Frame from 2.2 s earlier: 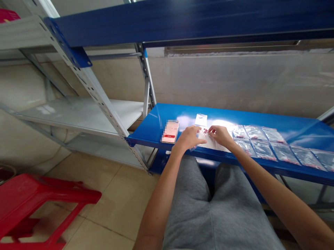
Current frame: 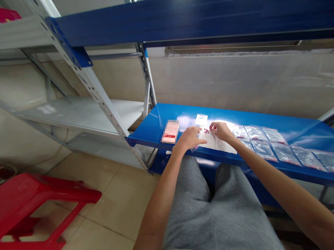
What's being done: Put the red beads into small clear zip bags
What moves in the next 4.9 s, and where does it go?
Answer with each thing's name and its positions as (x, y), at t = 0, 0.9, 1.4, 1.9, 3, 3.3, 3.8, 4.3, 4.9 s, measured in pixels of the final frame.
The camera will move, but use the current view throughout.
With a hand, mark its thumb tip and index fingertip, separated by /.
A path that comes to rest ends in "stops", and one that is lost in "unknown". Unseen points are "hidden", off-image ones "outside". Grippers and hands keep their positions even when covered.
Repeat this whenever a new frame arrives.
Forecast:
small clear zip bag: (196, 142) (196, 143) (195, 143) (196, 143) (216, 143) (219, 143) (220, 146) (219, 148) (222, 149)
left hand: (207, 143)/(204, 132) (207, 143)/(203, 131) (206, 143)/(202, 131) (207, 142)/(204, 130) (212, 137)/(211, 137) (215, 137)/(213, 136) (217, 138)/(214, 139) (219, 140)/(215, 141) (220, 142)/(218, 143)
right hand: (212, 130)/(209, 130) (211, 130)/(209, 131) (209, 131)/(208, 133) (205, 131)/(205, 135) (224, 140)/(224, 144) (226, 140)/(227, 145) (225, 140)/(225, 143) (222, 141)/(221, 142) (222, 143)/(220, 146)

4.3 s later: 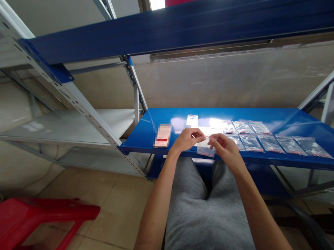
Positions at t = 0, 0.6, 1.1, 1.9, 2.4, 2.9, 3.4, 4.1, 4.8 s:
small clear zip bag: (206, 147) (209, 147) (213, 148) (249, 136) (278, 120) (283, 126) (281, 126) (275, 129) (275, 129)
small clear zip bag: (192, 120) (192, 120) (192, 120) (192, 120) (192, 120) (192, 120) (192, 120) (191, 119) (195, 127)
left hand: (207, 139)/(204, 140) (209, 141)/(207, 142) (212, 139)/(210, 140) (241, 135)/(239, 138) (274, 125)/(268, 118) (283, 132)/(275, 128) (282, 131)/(275, 127) (188, 121)/(186, 115) (193, 128)/(195, 119)
right hand: (209, 139)/(210, 140) (210, 141)/(209, 144) (213, 139)/(211, 143) (246, 132)/(245, 132) (281, 125)/(280, 122) (281, 129)/(280, 124) (281, 130)/(278, 128) (198, 119)/(197, 115) (200, 128)/(201, 129)

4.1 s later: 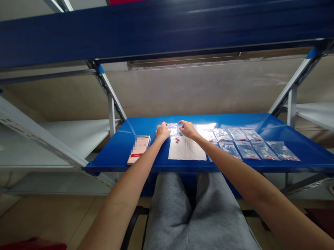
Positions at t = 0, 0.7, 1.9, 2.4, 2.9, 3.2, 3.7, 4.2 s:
small clear zip bag: (172, 129) (172, 140) (166, 146) stops
left hand: (169, 131)/(167, 125) (171, 141)/(173, 131) (173, 149)/(169, 143) (173, 152)/(169, 145) (176, 151)/(174, 142) stops
right hand: (179, 129)/(178, 124) (178, 141)/(180, 141) (182, 138)/(181, 138) (182, 140)/(181, 141) (171, 145)/(172, 147) (180, 141)/(179, 142) (175, 142)/(176, 144) (179, 141)/(177, 141)

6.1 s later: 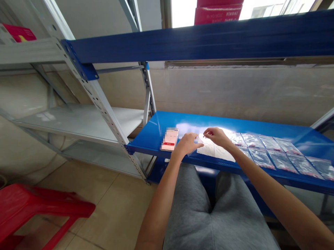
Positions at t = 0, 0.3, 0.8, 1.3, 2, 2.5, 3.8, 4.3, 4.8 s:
small clear zip bag: (197, 141) (197, 141) (196, 142) (197, 142) (201, 140) (214, 153) (224, 148) (227, 151) (227, 153)
left hand: (204, 145)/(200, 140) (204, 145)/(200, 139) (204, 145)/(200, 141) (204, 146)/(200, 138) (208, 144)/(205, 141) (217, 141)/(218, 137) (224, 140)/(223, 143) (224, 141)/(223, 145) (225, 141)/(225, 146)
right hand: (204, 135)/(203, 137) (208, 136)/(206, 137) (199, 138)/(199, 141) (206, 136)/(204, 136) (202, 140)/(205, 147) (225, 146)/(225, 147) (238, 146)/(236, 151) stops

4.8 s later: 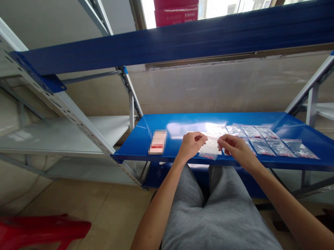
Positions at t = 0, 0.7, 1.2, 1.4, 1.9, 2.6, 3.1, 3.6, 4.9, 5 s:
small clear zip bag: (210, 148) (209, 150) (210, 152) (210, 151) (210, 152) (232, 153) (276, 124) (283, 129) stops
left hand: (207, 137)/(209, 142) (211, 141)/(211, 145) (214, 144)/(214, 147) (214, 144)/(215, 147) (214, 142)/(216, 145) (233, 152)/(231, 145) (273, 129)/(267, 121) (279, 129)/(282, 129) (198, 158)/(200, 152) (198, 158)/(199, 151)
right hand: (217, 140)/(219, 146) (214, 142)/(217, 148) (214, 144)/(214, 146) (214, 143)/(215, 147) (215, 142)/(217, 145) (241, 143)/(241, 150) (279, 131)/(279, 127) (285, 130)/(287, 128) (227, 156)/(221, 152) (228, 159)/(222, 154)

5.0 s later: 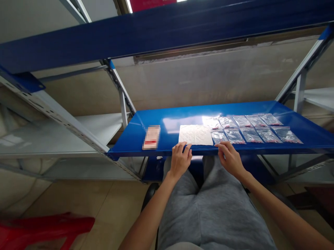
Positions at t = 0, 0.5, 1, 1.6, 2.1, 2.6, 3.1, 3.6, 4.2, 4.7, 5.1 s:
small clear zip bag with red beads: (219, 138) (219, 138) (219, 138) (219, 138) (219, 138) (219, 138) (220, 136) (220, 139) (207, 138) (203, 141) (204, 140)
left hand: (190, 151)/(192, 145) (188, 150)/(190, 145) (187, 149)/(190, 145) (200, 144)/(204, 140) (212, 132)/(209, 129) (214, 135)/(211, 131) (215, 133)/(216, 131) (217, 133)/(218, 133) (209, 139)/(207, 137) (207, 139)/(200, 141) (205, 134)/(202, 139)
right hand: (219, 150)/(213, 146) (220, 150)/(214, 146) (222, 149)/(216, 143) (221, 148)/(216, 142) (220, 147)/(215, 142) (219, 148)/(214, 145) (219, 149)/(214, 145) (222, 148)/(217, 144) (203, 133)/(204, 139) (202, 137)/(203, 143) (204, 136)/(207, 143)

